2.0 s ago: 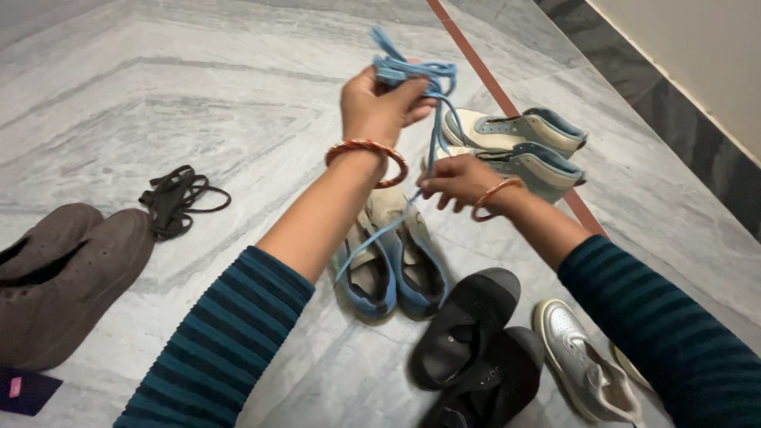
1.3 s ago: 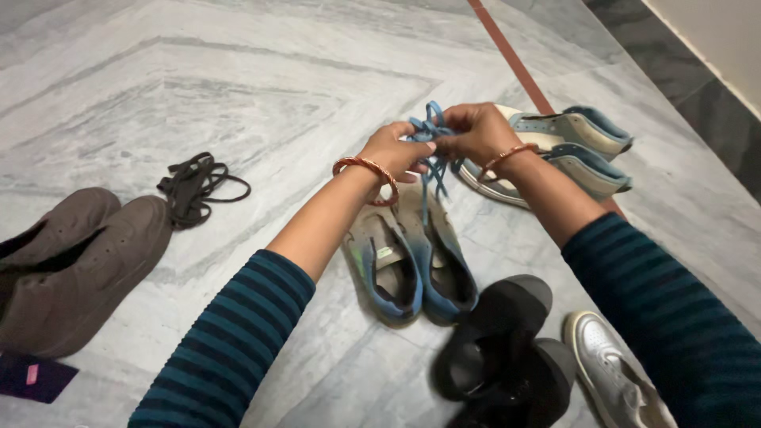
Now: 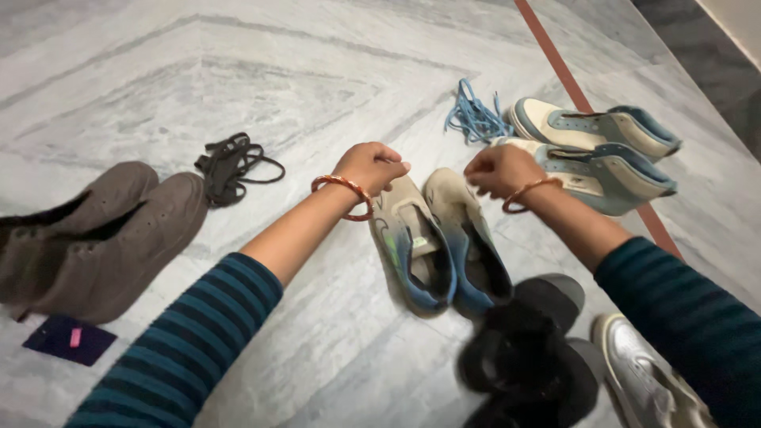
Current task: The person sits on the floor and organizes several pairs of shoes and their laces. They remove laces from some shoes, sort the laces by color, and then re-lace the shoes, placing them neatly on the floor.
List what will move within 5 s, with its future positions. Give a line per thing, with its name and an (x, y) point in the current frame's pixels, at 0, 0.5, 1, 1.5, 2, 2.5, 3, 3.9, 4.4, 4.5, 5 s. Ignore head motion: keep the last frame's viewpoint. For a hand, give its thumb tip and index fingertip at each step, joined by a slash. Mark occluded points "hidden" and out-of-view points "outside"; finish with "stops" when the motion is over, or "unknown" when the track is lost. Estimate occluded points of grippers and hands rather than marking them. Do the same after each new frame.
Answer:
beige and blue sneaker: (410, 246) (398, 249) (388, 271) (293, 404) outside stops
beige and blue sneaker: (467, 241) (452, 240) (441, 263) (356, 417) outside stops
left hand: (408, 169)/(397, 165) (361, 244)/(356, 211) (247, 337)/(226, 294) outside/(119, 405) outside outside outside outside outside outside outside
right hand: (470, 179)/(470, 177) (433, 268)/(475, 262) (438, 260)/(460, 250) (360, 329)/(381, 313) outside outside outside outside outside outside outside

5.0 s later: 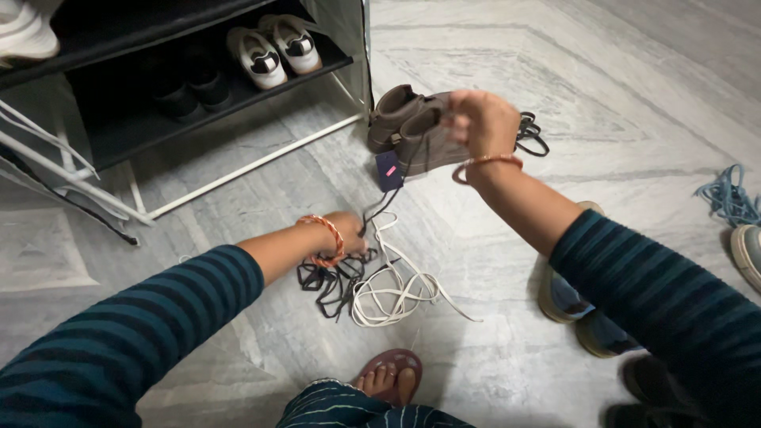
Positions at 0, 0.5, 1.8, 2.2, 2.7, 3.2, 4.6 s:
thin black shoelaces: (375, 216) (362, 251) (355, 266) (423, 226) (578, 182) outside (595, 229)
left hand: (364, 250)/(351, 244) (404, 197)/(403, 210) (350, 235)/(336, 215) (392, 265)/(382, 199) (474, 236)/(463, 240) (493, 206)/(479, 209) (605, 213)/(606, 203)
right hand: (463, 97)/(455, 98) (383, 247)/(390, 240) (372, 254)/(377, 252) (439, 201)/(437, 208) (654, 158)/(672, 172) outside (658, 278)/(663, 296)

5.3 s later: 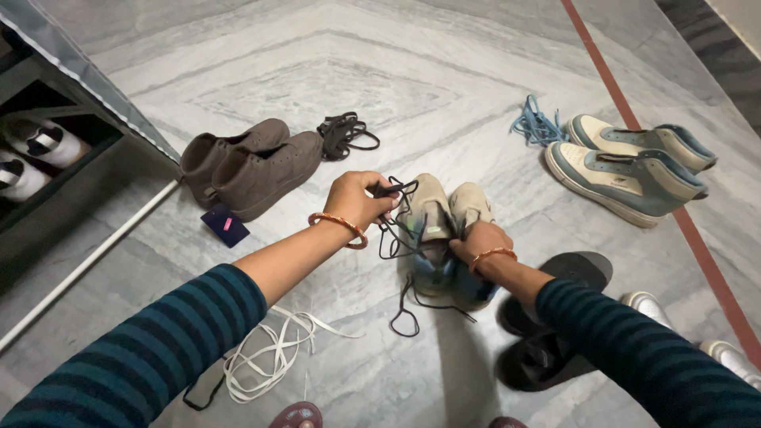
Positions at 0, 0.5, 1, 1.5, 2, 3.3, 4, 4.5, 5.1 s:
beige and blue sneaker: (429, 234) (423, 195) (414, 190) stops
beige and blue sneaker: (474, 241) (466, 199) (474, 191) stops
thin black shoelaces: (398, 220) (378, 213) (355, 217) (339, 183) (357, 162) (370, 211) (373, 205) stops
left hand: (396, 201)/(395, 197) (374, 208)/(373, 202) (351, 211)/(350, 207) (328, 161)/(323, 154) (367, 146)/(365, 140) (332, 219)/(324, 207) (325, 230)/(317, 217) (312, 235)/(305, 232) (243, 166)/(206, 150)
right hand: (453, 244)/(469, 247) (450, 205)/(466, 206) (431, 268)/(416, 246) (411, 199)/(407, 191) (362, 174)/(361, 144) (406, 231)/(399, 227) (385, 228)/(382, 226) (387, 235)/(386, 227) (352, 215)/(350, 200)

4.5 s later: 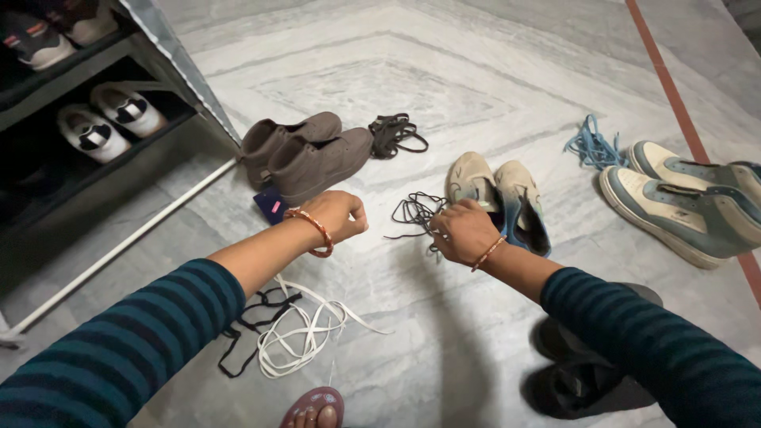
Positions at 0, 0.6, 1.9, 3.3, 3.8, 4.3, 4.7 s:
brown suede boot: (285, 137) (296, 126) (317, 162) (313, 177) stops
brown suede boot with tag: (317, 164) (328, 157) (359, 169) (342, 153) stops
dark brown shoelaces: (395, 134) (395, 134) (402, 120) (311, 88) (266, 97) (266, 146) (238, 124)
left hand: (365, 228)/(358, 223) (303, 153)/(270, 133) (336, 196)/(313, 195) (324, 136)/(273, 80) (247, 96)/(259, 95) (250, 147)/(251, 134) (228, 124)/(220, 107)
right hand: (436, 237)/(436, 229) (402, 213)/(401, 198) (412, 135)/(409, 128) (314, 91)/(310, 82) (285, 102)/(283, 90) (308, 186)/(285, 153) (323, 193)/(296, 178)

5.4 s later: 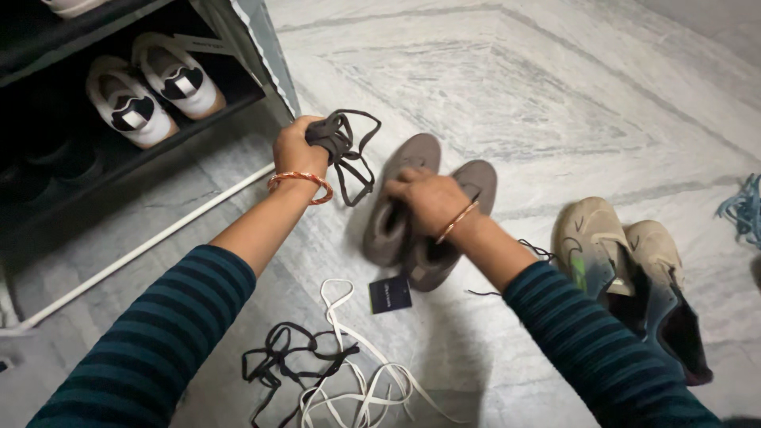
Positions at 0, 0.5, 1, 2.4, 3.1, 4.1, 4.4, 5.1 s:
beige and blue sneaker: (592, 259) (592, 259) (592, 259) (592, 259) (543, 238) (521, 224) stops
beige and blue sneaker: (665, 297) (665, 297) (665, 297) (665, 297) (667, 278) (635, 248) (622, 250) (605, 251)
brown suede boot: (400, 199) (386, 156) stops
brown suede boot with tag: (452, 225) (465, 210) (465, 199) (436, 175) stops
dark brown shoelaces: (340, 143) (356, 171) (354, 187) (320, 174) stops
left hand: (322, 144)/(323, 124) (346, 167)/(348, 150) (338, 182)/(349, 151) (598, 257)/(593, 223) (553, 305)/(575, 248) (648, 285)/(633, 243) (631, 272)/(621, 227) (614, 253)/(587, 222)
right hand: (412, 211)/(386, 191) (454, 242)/(431, 174) (469, 177)/(455, 158) (718, 306)/(721, 284) (589, 326)/(605, 289) outside outside (705, 210)/(757, 183)

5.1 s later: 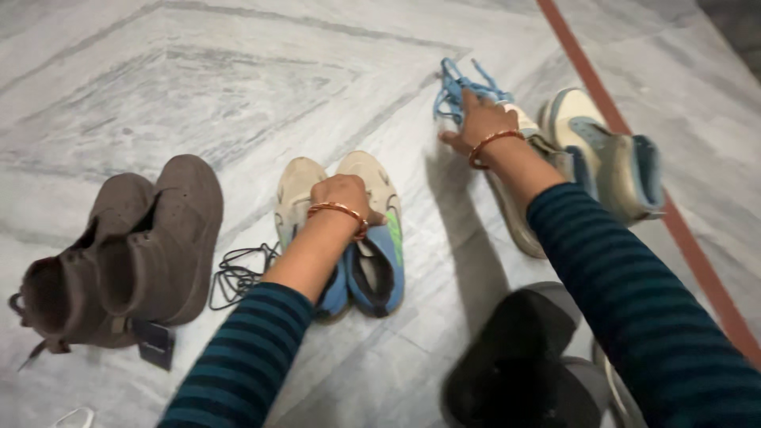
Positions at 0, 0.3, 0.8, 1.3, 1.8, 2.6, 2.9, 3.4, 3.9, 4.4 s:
light blue shoelaces: (466, 92) (464, 91) (434, 160) (481, 152) (489, 180) (456, 208) stops
left hand: (386, 223)/(353, 203) (387, 224)/(355, 199) (386, 224)/(354, 197) (376, 219)/(350, 202) (366, 273)/(343, 247) (310, 423)/(308, 358) outside outside outside outside
right hand: (441, 137)/(468, 89) (427, 130)/(443, 110) (450, 178)/(446, 176) (508, 151)/(513, 148) (515, 179)/(522, 159) (427, 348)/(421, 316) outside/(282, 420) outside outside outside

